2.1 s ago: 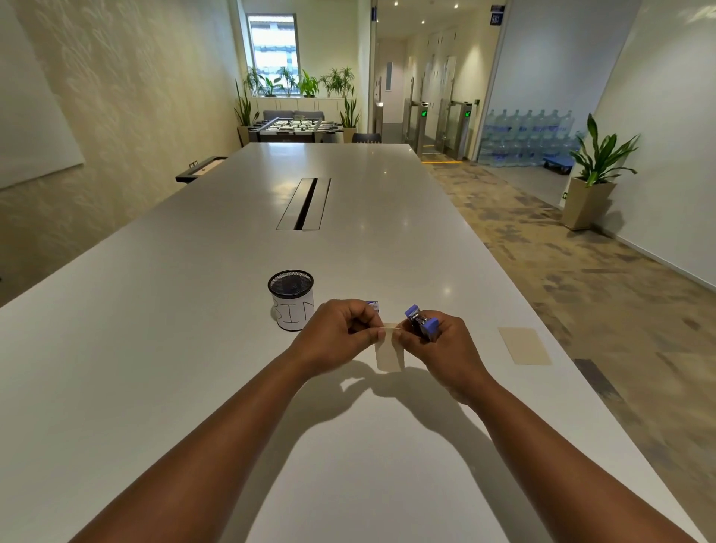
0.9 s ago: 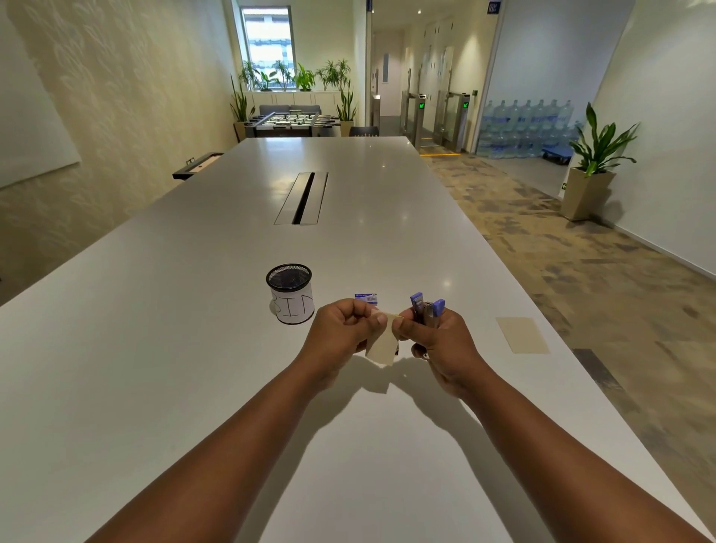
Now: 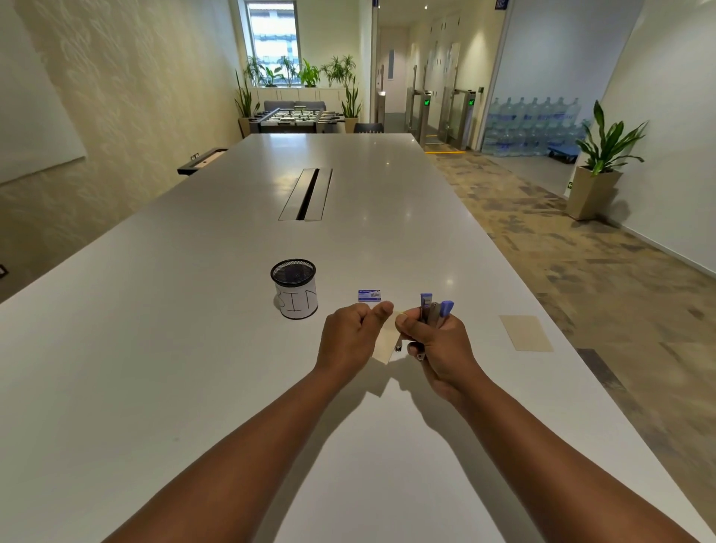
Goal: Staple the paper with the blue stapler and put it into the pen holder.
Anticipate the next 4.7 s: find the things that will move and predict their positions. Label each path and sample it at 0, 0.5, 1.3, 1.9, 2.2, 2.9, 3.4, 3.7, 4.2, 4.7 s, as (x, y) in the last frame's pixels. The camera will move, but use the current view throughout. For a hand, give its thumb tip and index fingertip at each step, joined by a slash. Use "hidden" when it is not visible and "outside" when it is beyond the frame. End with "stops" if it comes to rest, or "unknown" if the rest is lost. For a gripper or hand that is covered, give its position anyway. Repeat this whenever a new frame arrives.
folded beige paper: (387, 339) (390, 329) (380, 296) (378, 292) (376, 294) (380, 303) (378, 304) (378, 306) (376, 308) (371, 305)
blue stapler: (433, 315) (440, 312) (428, 312) (402, 333) (397, 336) (390, 340) (385, 342) (386, 344) (382, 345) (413, 329)
left hand: (386, 303)/(368, 333) (383, 312)/(359, 342) (367, 297)/(362, 294) (360, 290)/(359, 285) (358, 291)/(358, 285) (364, 300)/(368, 298) (361, 304)/(364, 301) (361, 305)/(364, 302) (359, 308)/(361, 306) (354, 302)/(356, 299)
right hand: (399, 320)/(403, 324) (404, 316)/(408, 319) (404, 304)/(407, 311) (386, 309)/(385, 308) (382, 310)/(380, 310) (377, 314)/(373, 311) (369, 314)/(366, 311) (369, 314)/(367, 315) (366, 312)/(364, 315) (402, 325)/(404, 314)

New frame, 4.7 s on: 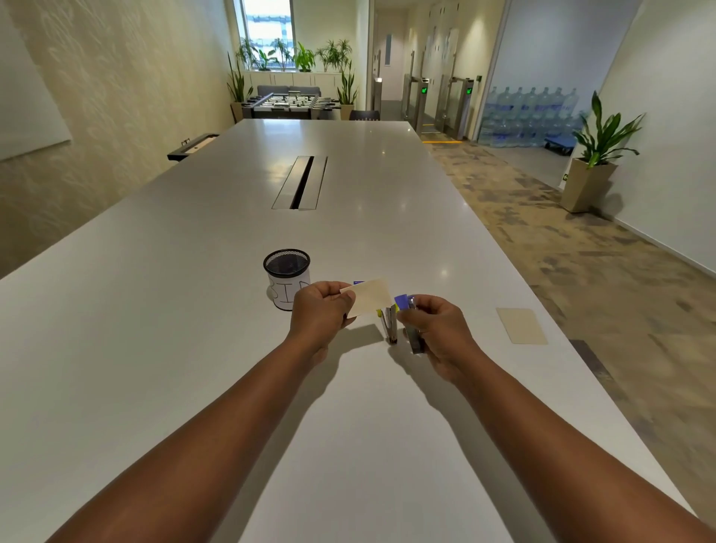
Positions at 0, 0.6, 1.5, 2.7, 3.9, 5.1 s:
folded beige paper: (367, 297) (371, 293) (377, 286) (371, 276) (366, 280) (359, 273)
blue stapler: (409, 321) (425, 307) (428, 318) stops
left hand: (349, 294)/(352, 291) (355, 291)/(357, 287) (361, 283)/(362, 278) (352, 272)/(351, 254) (362, 269)/(356, 271) (341, 289)/(335, 261)
right hand: (398, 317)/(401, 307) (422, 309)/(438, 319) (394, 303)/(391, 273) (393, 273)/(390, 266) (387, 278)/(377, 271) (381, 280)/(380, 264)

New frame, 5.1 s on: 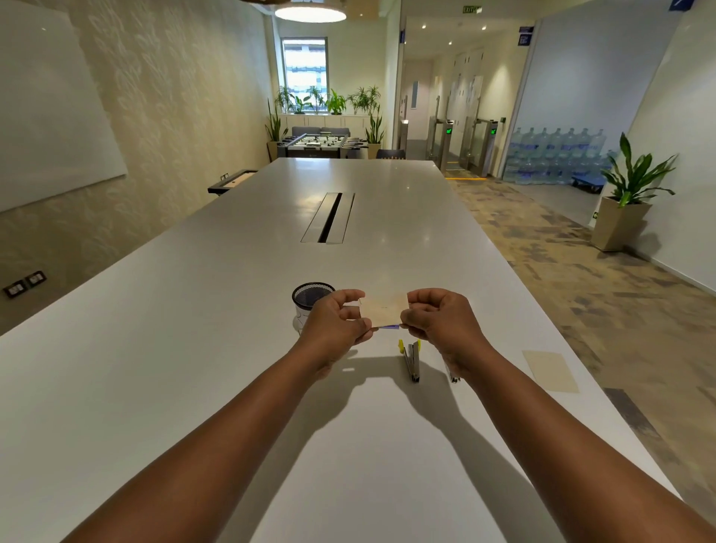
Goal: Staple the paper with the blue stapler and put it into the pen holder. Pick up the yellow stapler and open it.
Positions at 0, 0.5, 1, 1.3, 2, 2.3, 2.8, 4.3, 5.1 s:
folded beige paper: (384, 310) (351, 289) (311, 292) hidden hidden hidden hidden hidden hidden
left hand: (366, 325)/(361, 298) (351, 359)/(351, 371) (350, 358)/(356, 356) (351, 357)/(356, 357) (367, 311)/(373, 294) (378, 284)/(380, 258) (378, 344)/(388, 330) (395, 328)/(396, 344) (389, 338)/(395, 361)
right hand: (405, 318)/(404, 302) (373, 288)/(360, 281) (325, 289)/(317, 293) (325, 289)/(316, 290) (399, 292)/(389, 280) (413, 283)/(406, 269) (404, 370)/(415, 362) (407, 334)/(394, 339) (397, 343)/(402, 359)

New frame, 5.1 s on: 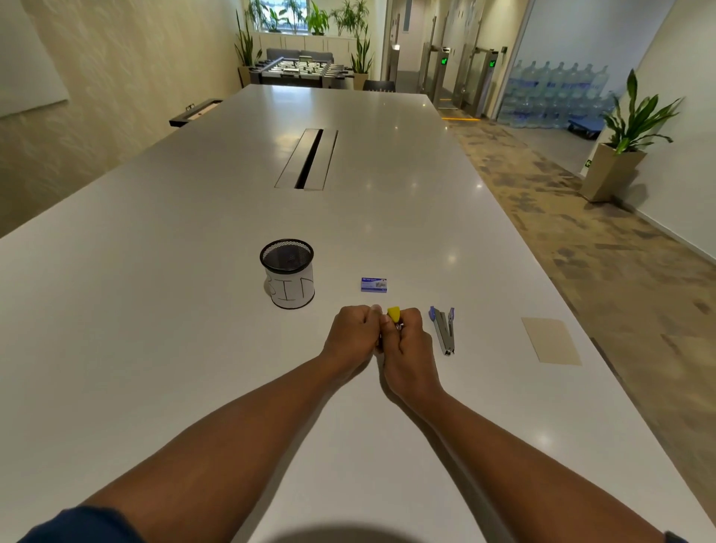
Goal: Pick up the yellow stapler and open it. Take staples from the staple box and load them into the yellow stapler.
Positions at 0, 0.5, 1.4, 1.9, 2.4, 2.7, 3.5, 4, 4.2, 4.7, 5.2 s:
yellow stapler: (390, 324) (393, 330) (391, 344) (382, 353) (379, 366) stops
left hand: (375, 306)/(382, 333) (371, 302)/(378, 330) (361, 305)/(372, 308) (363, 312)/(372, 309) (362, 314)/(371, 310) (364, 312)/(372, 310) (365, 311)/(372, 312) (372, 314)/(371, 311) (371, 313)/(373, 311) (356, 302)/(361, 289) (381, 286)/(372, 270)
right hand: (385, 315)/(391, 332) (400, 311)/(400, 324) (401, 349)/(409, 353) (386, 375)/(388, 371) (370, 352)/(366, 317) (369, 356)/(368, 316) (369, 354)/(371, 329) (377, 350)/(370, 334) (381, 351)/(372, 346) (403, 333)/(391, 315) (389, 294)/(395, 275)

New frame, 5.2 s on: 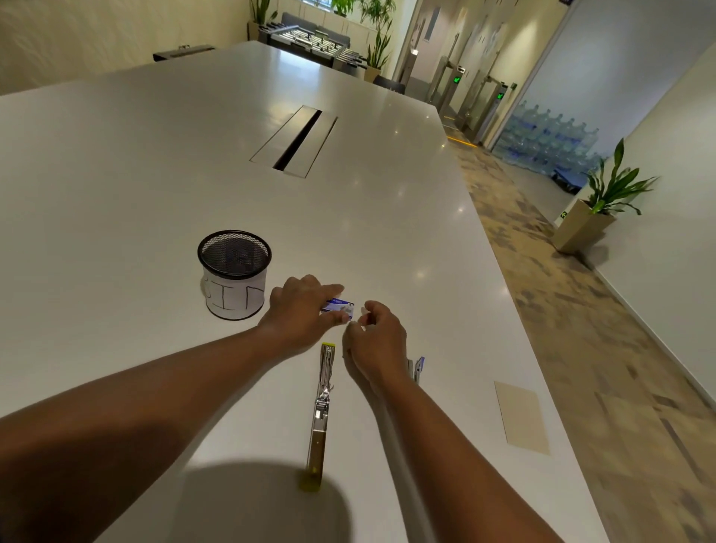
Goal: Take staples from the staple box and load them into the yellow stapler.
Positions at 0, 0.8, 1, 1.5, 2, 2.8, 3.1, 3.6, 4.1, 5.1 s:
strip of staples: hidden hidden hidden hidden hidden hidden hidden hidden (340, 337) (338, 381)
left hand: (347, 312)/(340, 289) (336, 310)/(333, 293) (335, 309)/(332, 294) (336, 309)/(332, 294) (336, 309)/(333, 295) (339, 312)/(337, 298) (341, 311)/(339, 299) (343, 313)/(338, 296) (319, 324)/(329, 306) (317, 362)/(325, 365)
right hand: (355, 325)/(366, 302) (358, 321)/(356, 301) (363, 314)/(357, 302) (358, 315)/(357, 322) (353, 329)/(348, 335) (353, 318)/(349, 321) (353, 318)/(346, 321) (353, 322)/(344, 326) (342, 337)/(338, 348) (343, 383)/(337, 374)

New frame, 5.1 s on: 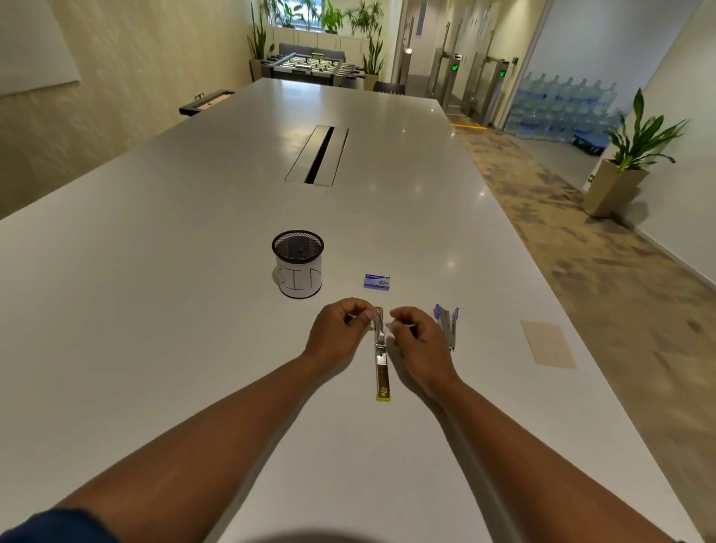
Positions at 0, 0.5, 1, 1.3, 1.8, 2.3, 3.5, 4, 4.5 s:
strip of staples: (389, 326) (379, 337) (380, 336) (380, 333) hidden hidden hidden hidden hidden
left hand: (371, 315)/(377, 316) (371, 310)/(375, 311) (377, 314)/(380, 320) (378, 322)/(382, 322) (380, 324)/(380, 310) (375, 315)/(382, 311) (380, 323)/(373, 301) (371, 319)/(360, 303) (369, 311)/(365, 309)
right hand: (393, 327)/(388, 320) (382, 343)/(380, 339) (382, 341)/(380, 337) (383, 340)/(381, 338) (383, 342)/(381, 339) (382, 338)/(383, 330) (377, 355)/(397, 369) (391, 355)/(405, 370) (385, 354)/(395, 363)

